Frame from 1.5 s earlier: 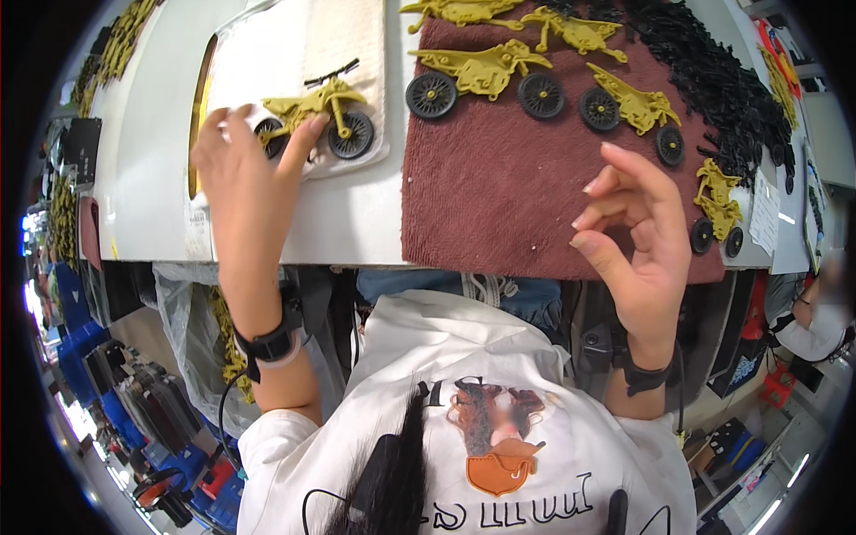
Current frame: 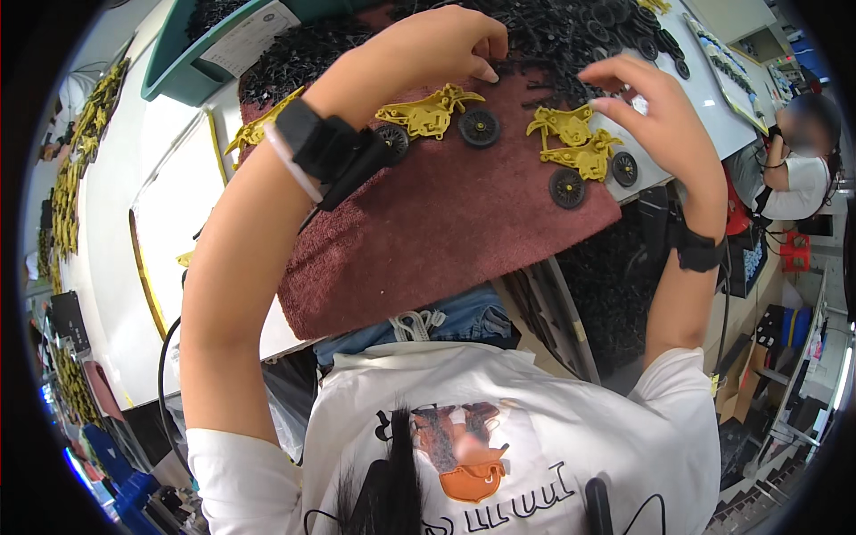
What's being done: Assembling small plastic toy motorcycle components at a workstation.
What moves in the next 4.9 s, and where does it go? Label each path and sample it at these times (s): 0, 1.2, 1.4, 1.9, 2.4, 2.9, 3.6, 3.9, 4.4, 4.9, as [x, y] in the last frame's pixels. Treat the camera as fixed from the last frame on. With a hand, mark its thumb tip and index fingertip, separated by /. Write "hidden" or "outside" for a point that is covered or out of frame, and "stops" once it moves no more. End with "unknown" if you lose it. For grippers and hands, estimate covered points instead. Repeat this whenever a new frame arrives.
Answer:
yellow motorcycle body with wheels: [588, 160] [588, 160] [588, 160] [603, 167] [414, 237] [399, 247] stops
black toy handlebar: hidden [624, 147] [617, 141] [642, 147] [448, 210] [445, 231] [483, 204] [474, 202] [412, 223] [387, 229]
black toy kickstand: hidden hidden hidden hidden [293, 265] [352, 317] [389, 294] [403, 277] hidden hidden
left hand: [483, 65]/[487, 49] [333, 36]/[327, 27] [322, 42]/[323, 31] [228, 117]/[229, 98] [286, 274]/[284, 256] [332, 312]/[334, 300] [379, 297]/[372, 293] [401, 288]/[392, 291] stops
right hand: [598, 101]/[588, 78] [633, 159]/[617, 129] [618, 163]/[615, 121] [638, 163]/[638, 126] [461, 229]/[462, 175] [479, 251]/[463, 192] [511, 198]/[506, 182] [508, 200]/[501, 185] [433, 207]/[435, 191] [414, 216]/[431, 204]

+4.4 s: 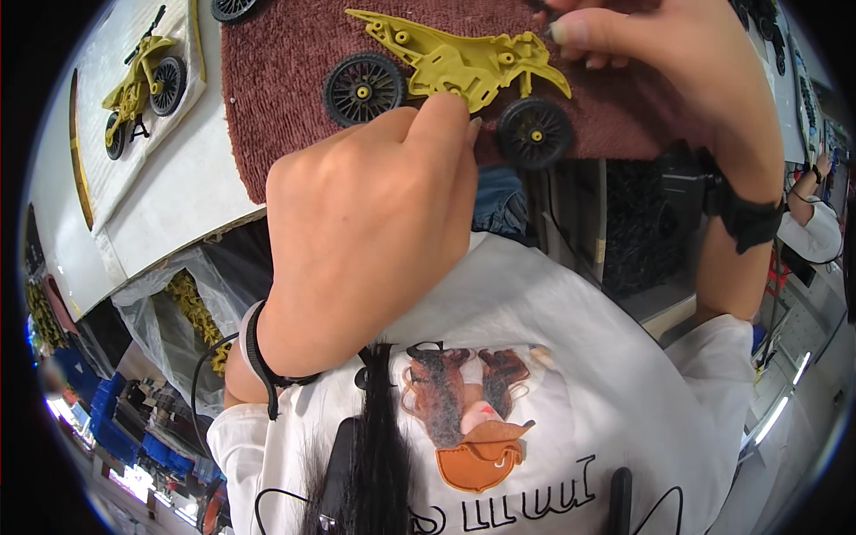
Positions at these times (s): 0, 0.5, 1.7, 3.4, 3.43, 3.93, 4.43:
yellow motorcycle body with wheels: [452, 67] [455, 63] [477, 39] [462, 62] [463, 63] [432, 81] [537, 1]
yellow motorcycle half shell: hidden hidden [708, 17] [478, 78] [478, 78] [450, 108] [547, 24]
black toy handlebar: [551, 19] [491, 12] outside outside outside [607, 54] [632, 49]
left hand: [450, 136]/[427, 150] [451, 137]/[430, 152] [431, 30]/outside [404, 101]/[379, 34] [406, 103]/[378, 33] [394, 139]/[356, 35] [467, 133]/[405, 6]
right hand: [546, 26]/[546, 9] [504, 30]/[536, 23] [697, 34]/outside [525, 77]/outside [520, 83]/outside [500, 167]/[559, 27] [557, 108]/outside

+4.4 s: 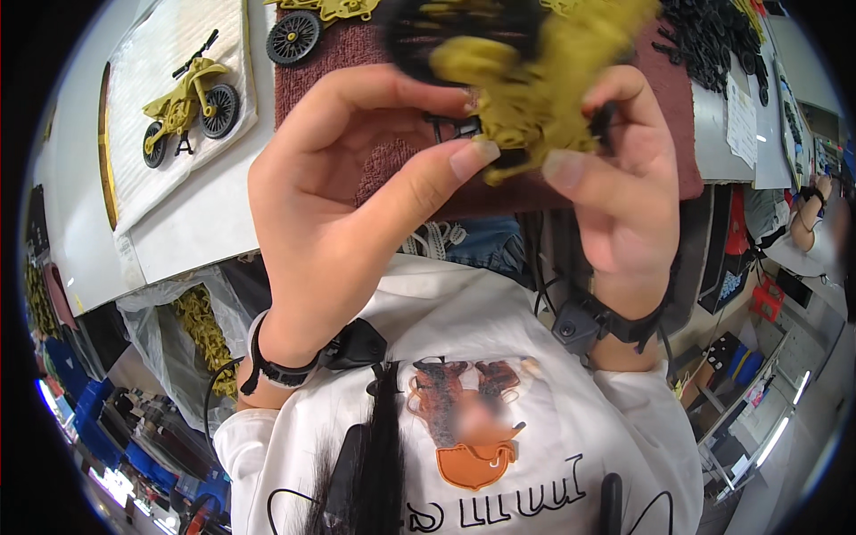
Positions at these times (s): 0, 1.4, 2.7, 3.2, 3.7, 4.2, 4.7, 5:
yellow motorcycle body with wheels: [535, 87] [420, 146] [183, 50] stops
yellow motorcycle body with wheels: [601, 33] [601, 33] [601, 33] [601, 33] [601, 33] outside [572, 30] [556, 58]
yellow motorcycle half shell: [542, 100] [428, 159] hidden hidden hidden hidden hidden hidden
black toy kickstand: [452, 127] [352, 170] hidden hidden hidden hidden hidden hidden
left hand: [480, 188]/[437, 83] [407, 192]/[395, 86] outside outside outside outside outside outside
right hand: [546, 169]/[560, 71] [404, 288]/[472, 6] [655, 62]/[650, 22] [703, 66]/[699, 33] outside [611, 32]/[618, 17] [626, 69]/[625, 55] [619, 102]/[618, 79]

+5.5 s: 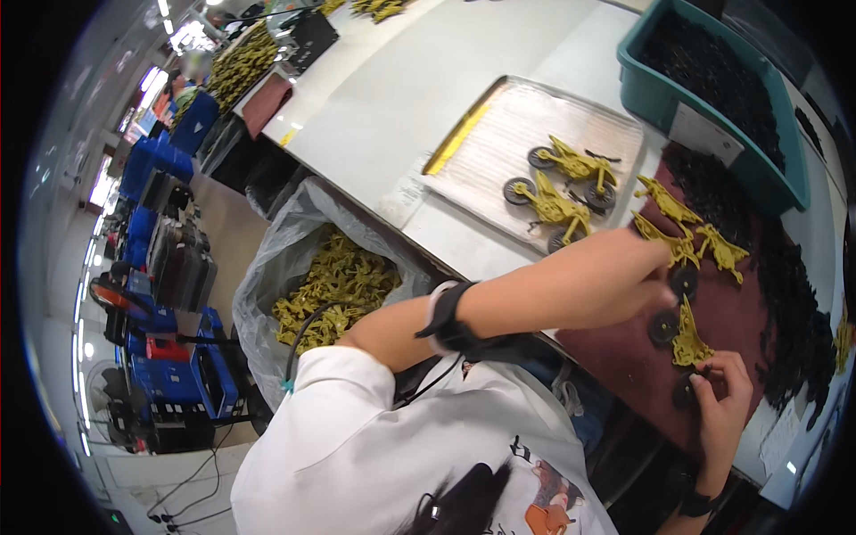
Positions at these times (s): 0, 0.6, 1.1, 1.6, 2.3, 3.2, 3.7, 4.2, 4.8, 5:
yellow motorcycle body with wheels: [687, 342] [687, 343] [685, 341] [691, 339] [689, 338] [704, 357] [693, 349] [689, 354] stops
yellow motorcycle half shell: [724, 251] hidden hidden hidden [719, 245] [705, 342] [693, 338] [685, 349] [673, 351] [673, 359]
black toy handlebar: hidden [716, 370] [726, 342] [705, 336] [708, 335] [708, 332] [708, 330] [706, 334] [696, 329] [699, 336]
black toy kickstand: hidden [646, 350] hidden hidden hidden hidden [670, 361] [666, 372] hidden hidden
left hand: [666, 298]/[648, 282] [641, 358]/[632, 352] [658, 363]/[649, 358] [660, 360]/[650, 358] [665, 369]/[653, 361] [677, 340]/[710, 317] [679, 335]/[704, 315] [666, 347]/[696, 330] [646, 356]/[676, 330] [642, 357]/[669, 330]
right hand: [699, 382]/[705, 372] [707, 380]/[712, 367] [716, 351]/[727, 340] [703, 346]/[711, 337] [716, 267]/[724, 240] [713, 361]/[731, 337] [703, 357]/[717, 342] [698, 368]/[711, 352] [686, 365]/[701, 354] [681, 368]/[712, 349]

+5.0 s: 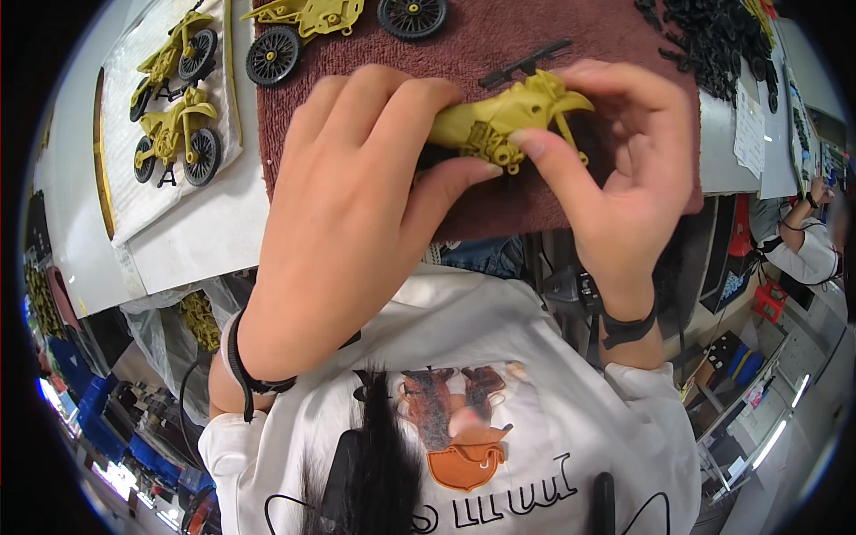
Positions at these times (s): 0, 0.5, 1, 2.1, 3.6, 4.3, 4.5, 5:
yellow motorcycle body with wheels: [498, 123] [482, 180] [534, 134] [560, 213] [534, 280] [556, 259] [537, 253] [532, 296]
yellow motorcycle half shell: [503, 130] [491, 198] [540, 150] [542, 243] [495, 299] [524, 291] [514, 284] [507, 322]
black toy handlebar: [526, 63] [585, 169] [663, 115] hidden hidden hidden hidden hidden
black toy kickstand: hidden hidden hidden [448, 209] [440, 211] [443, 232] [417, 226] [408, 282]
left hand: [443, 167]/[447, 97] [474, 227]/[438, 141] [485, 248]/[456, 133] [486, 286]/[445, 167] [430, 346]/[396, 205] [451, 374]/[401, 210] [460, 339]/[398, 201] [458, 337]/[383, 234]
right hand: [531, 133]/[566, 72] [532, 227]/[564, 129] [617, 197]/[602, 90] [490, 257]/[520, 165] [449, 246]/[499, 204] [445, 309]/[496, 184] [456, 262]/[476, 186] [440, 310]/[473, 241]

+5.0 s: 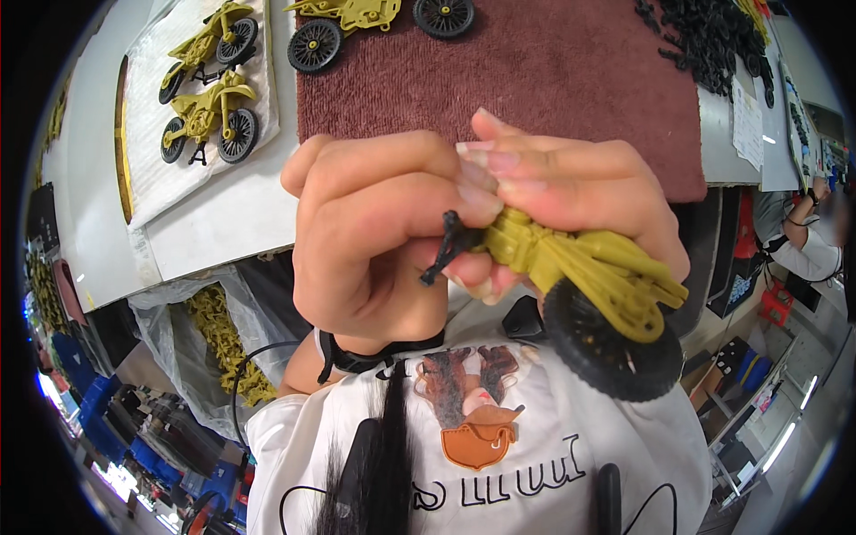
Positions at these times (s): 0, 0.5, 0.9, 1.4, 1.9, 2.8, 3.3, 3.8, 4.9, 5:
yellow motorcycle body with wheels: [562, 261] [558, 186] [488, 118] [140, 20] [207, 1] outside stops
yellow motorcycle body with wheels: [366, 12] [366, 12] [366, 12] [366, 12] [366, 12] [366, 12] outside [450, 73] stops
yellow motorcycle half shell: [548, 267] [551, 209] [494, 129] hidden hidden hidden hidden hidden hidden hidden
black toy kickstand: [447, 246] [462, 158] [258, 70] [149, 49] [211, 28] hidden hidden hidden hidden hidden
black toy handlebar: hidden hidden hidden hidden hidden hidden hidden hidden [644, 40] [642, 64]
left hand: [505, 282]/[433, 189] [508, 239]/[450, 133] [460, 129]/[457, 58] unknown
right hand: [480, 268]/[522, 184] [490, 254]/[526, 135] [479, 219]/[487, 26] [530, 155]/[526, 47] [611, 134]/[593, 86] outside outside outside [662, 75]/[640, 36] [659, 95]/[636, 53]

